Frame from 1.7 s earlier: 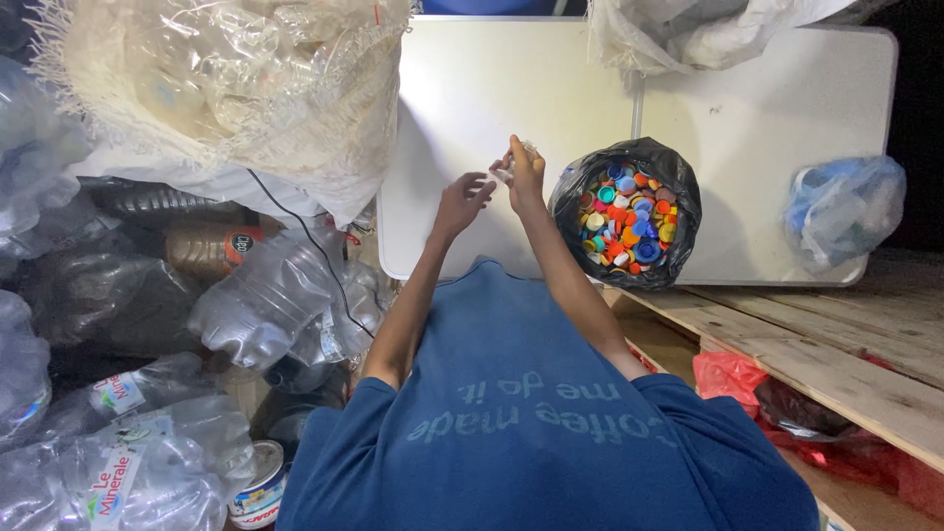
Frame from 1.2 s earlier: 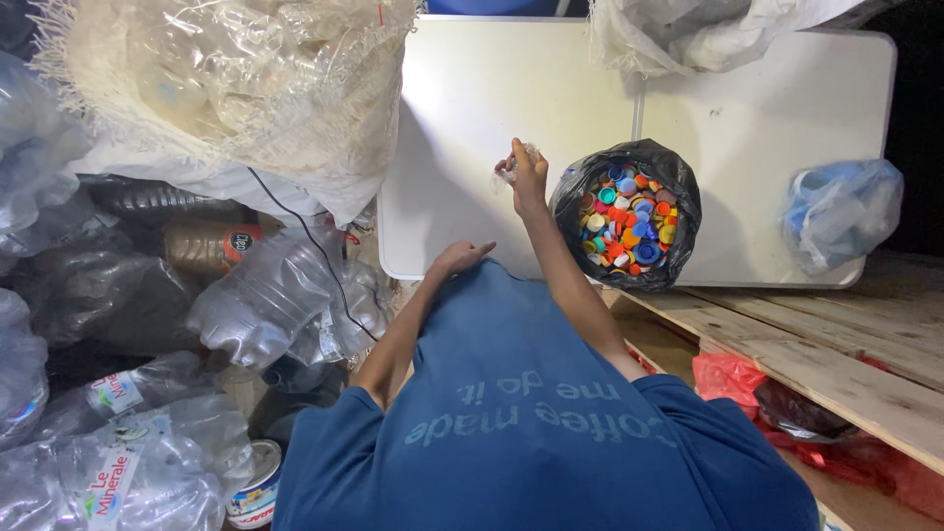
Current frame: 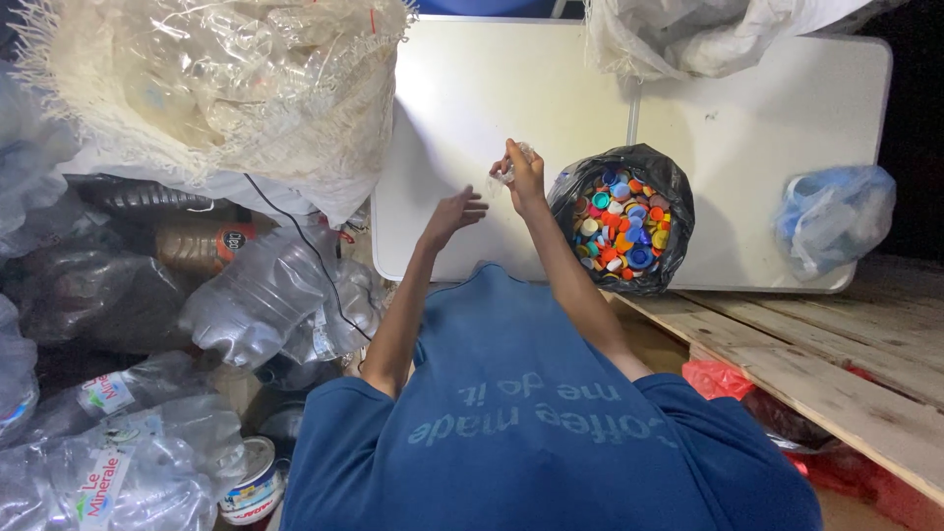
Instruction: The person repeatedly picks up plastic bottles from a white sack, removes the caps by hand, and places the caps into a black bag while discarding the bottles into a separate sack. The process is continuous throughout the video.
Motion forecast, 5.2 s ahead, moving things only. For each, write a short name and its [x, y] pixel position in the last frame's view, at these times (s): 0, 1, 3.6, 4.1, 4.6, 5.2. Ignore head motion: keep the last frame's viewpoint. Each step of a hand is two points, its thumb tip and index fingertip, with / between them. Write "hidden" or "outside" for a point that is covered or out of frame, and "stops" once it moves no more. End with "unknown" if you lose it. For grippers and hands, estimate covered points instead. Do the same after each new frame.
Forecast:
clear plastic bottle: [512, 164] outside hidden hidden hidden hidden
clear plastic bottle: hidden hidden hidden hidden [695, 45] [652, 59]
left hand: [471, 191]/[480, 203] [263, 120]/[236, 97] unknown
right hand: [510, 140]/[509, 154] [278, 51]/outside outside outside [721, 84]/[712, 77] [667, 116]/[647, 108]

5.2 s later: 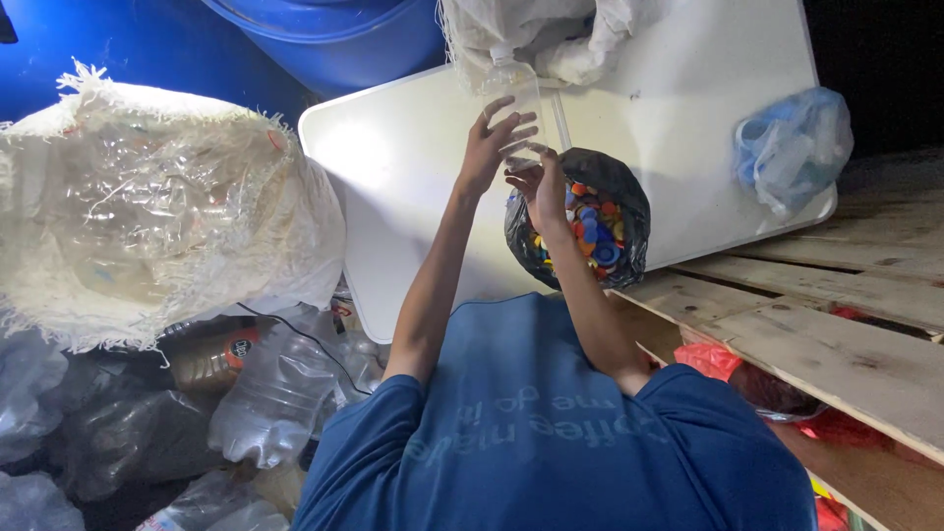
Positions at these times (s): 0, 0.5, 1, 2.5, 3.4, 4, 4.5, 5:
clear plastic bottle: [510, 106] [429, 200] [442, 236] [442, 266] [445, 271] [432, 312] [428, 296] [437, 272]
white bottle cap: [501, 53] [401, 173] [431, 244] [452, 257] [493, 311] stops
left hand: [515, 121]/[515, 100] [450, 219]/[448, 192] [455, 266]/[436, 247] [435, 279]/[458, 272] [429, 266]/[467, 266] [425, 344]/[466, 318] [448, 310]/[459, 291] [460, 288]/[455, 281]
right hand: [546, 151]/[527, 147] [468, 218]/[461, 219] [443, 210]/[454, 207] [469, 226]/[467, 218] [462, 258]/[442, 225] [441, 317]/[403, 300] [414, 312]/[410, 287] [427, 264]/[425, 250]

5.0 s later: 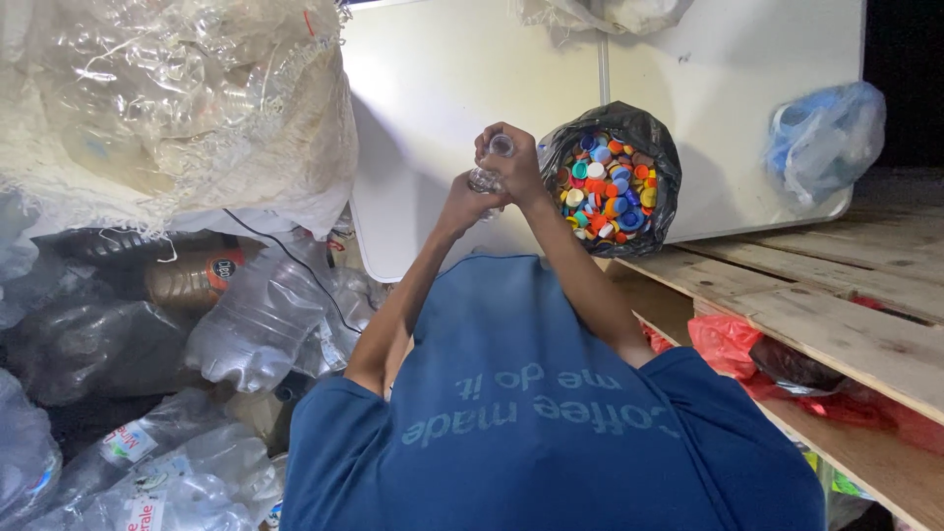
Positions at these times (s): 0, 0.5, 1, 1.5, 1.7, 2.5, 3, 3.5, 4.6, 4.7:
clear plastic bottle: [488, 174] [508, 165] [498, 209] [492, 239] [500, 229] [492, 223] [489, 215] [473, 214] [508, 200] [499, 188]
left hand: [507, 196]/[501, 190] [524, 186]/[514, 183] [457, 219]/[524, 217] [457, 272]/[509, 252] [477, 276]/[516, 246] [518, 238]/[516, 235] [455, 207]/[517, 228] [468, 285]/[511, 271] [498, 183]/[519, 200] [490, 172]/[510, 187]
right hand: [482, 160]/[484, 144] [501, 153]/[501, 140] [507, 182]/[490, 180] [507, 207]/[490, 208] [513, 216]/[495, 209] [478, 222]/[470, 211] [484, 194]/[475, 184] [490, 202]/[480, 189] [485, 178]/[488, 167] [480, 165]/[482, 156]

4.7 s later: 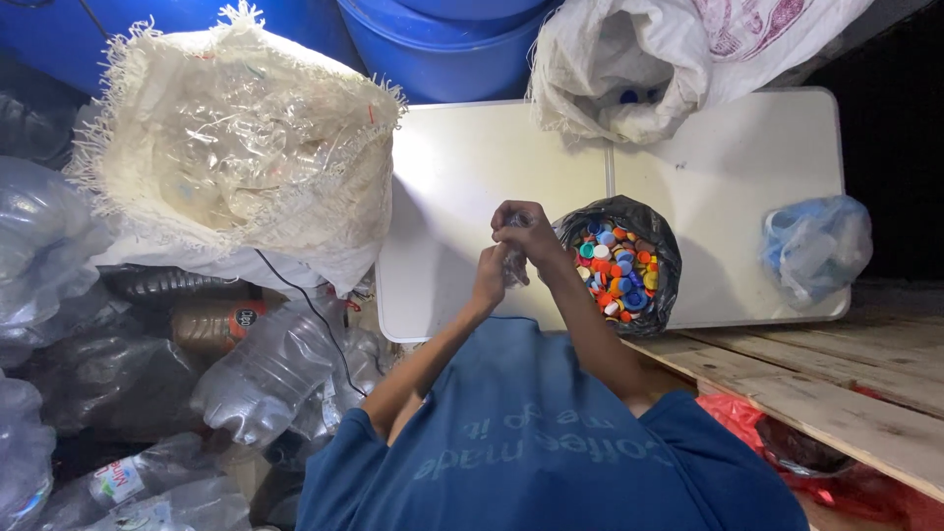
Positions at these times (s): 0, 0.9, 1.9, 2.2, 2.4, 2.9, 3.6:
clear plastic bottle: [513, 258] [495, 199] [390, 153] [213, 152] [183, 195] hidden hidden
left hand: [505, 243]/[522, 258] [473, 185]/[478, 203] [300, 277]/[276, 274] [265, 273]/[225, 261] [272, 278]/[247, 267] [373, 259]/[356, 251] [584, 193]/[581, 173]
right hand: [498, 237]/[500, 229] [488, 177]/[506, 165] [405, 160]/[414, 123] [215, 162]/[211, 125] [203, 194]/[185, 166] [414, 215]/[412, 206] [631, 135]/[641, 118]

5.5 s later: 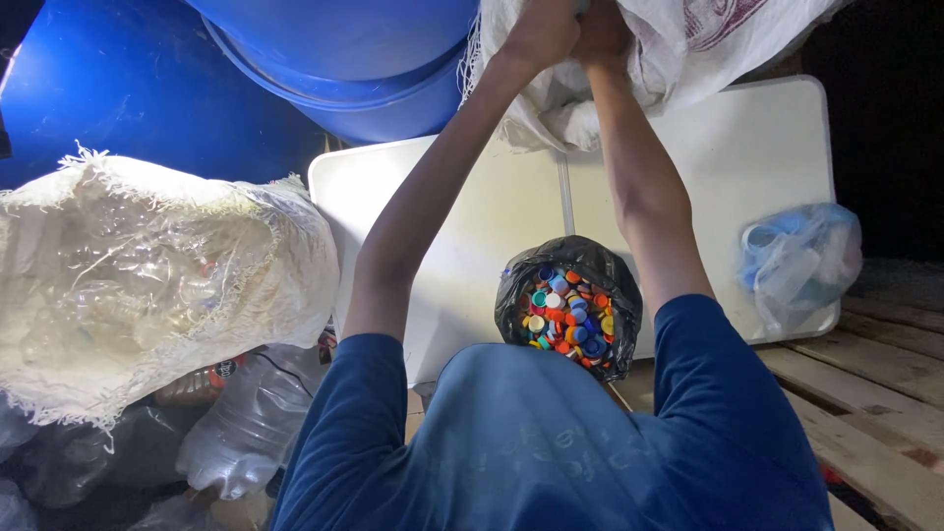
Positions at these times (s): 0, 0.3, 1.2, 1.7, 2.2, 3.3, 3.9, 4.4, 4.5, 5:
clear plastic bottle: hidden hidden [557, 195] [462, 347] [429, 389] [431, 325] [444, 339] [444, 339] [444, 339] [454, 348]
blue bottle cap: hidden hidden [564, 276] [487, 374] [409, 473] [473, 440] [568, 443] [587, 420] [587, 429] [644, 461]
left hand: [568, 22]/[575, 9] [563, 24]/outside [504, 223]/[532, 168] [444, 368]/[432, 337] [416, 412]/[426, 390] [416, 348]/[390, 336] [536, 378]/[547, 361] [536, 375]/[552, 359] [529, 368]/[538, 358] [468, 373]/[463, 341]

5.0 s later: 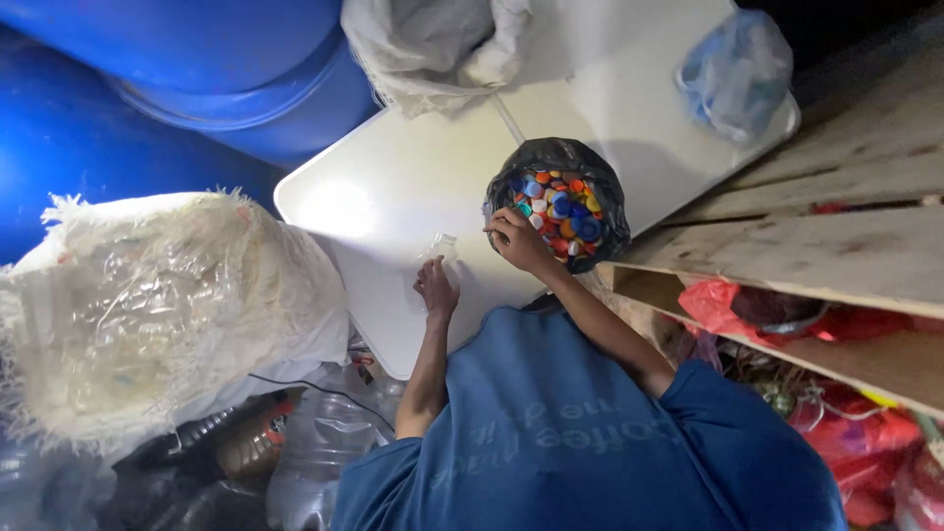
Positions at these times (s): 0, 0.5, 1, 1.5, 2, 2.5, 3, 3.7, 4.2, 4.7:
clear plastic bottle: [435, 265] [465, 275] [493, 270] [482, 255] [463, 223] [449, 206] [458, 226] [463, 216] [456, 217] [460, 241]
left hand: [457, 284]/[440, 255] [474, 286]/[450, 266] [501, 267]/[487, 255] [479, 290]/[499, 269] [494, 258]/[484, 242] [463, 226]/[449, 232] [467, 233]/[468, 239] [489, 238]/[479, 236] [473, 230]/[439, 219] [447, 261]/[490, 260]
right hand: [492, 234]/[487, 230] [476, 268]/[461, 234] [482, 244]/[468, 238] [473, 221]/[457, 221] [451, 207]/[443, 203] [431, 200]/[440, 196] [453, 197]/[434, 198] [438, 197]/[442, 198] [430, 196]/[442, 199] [445, 226]/[448, 225]

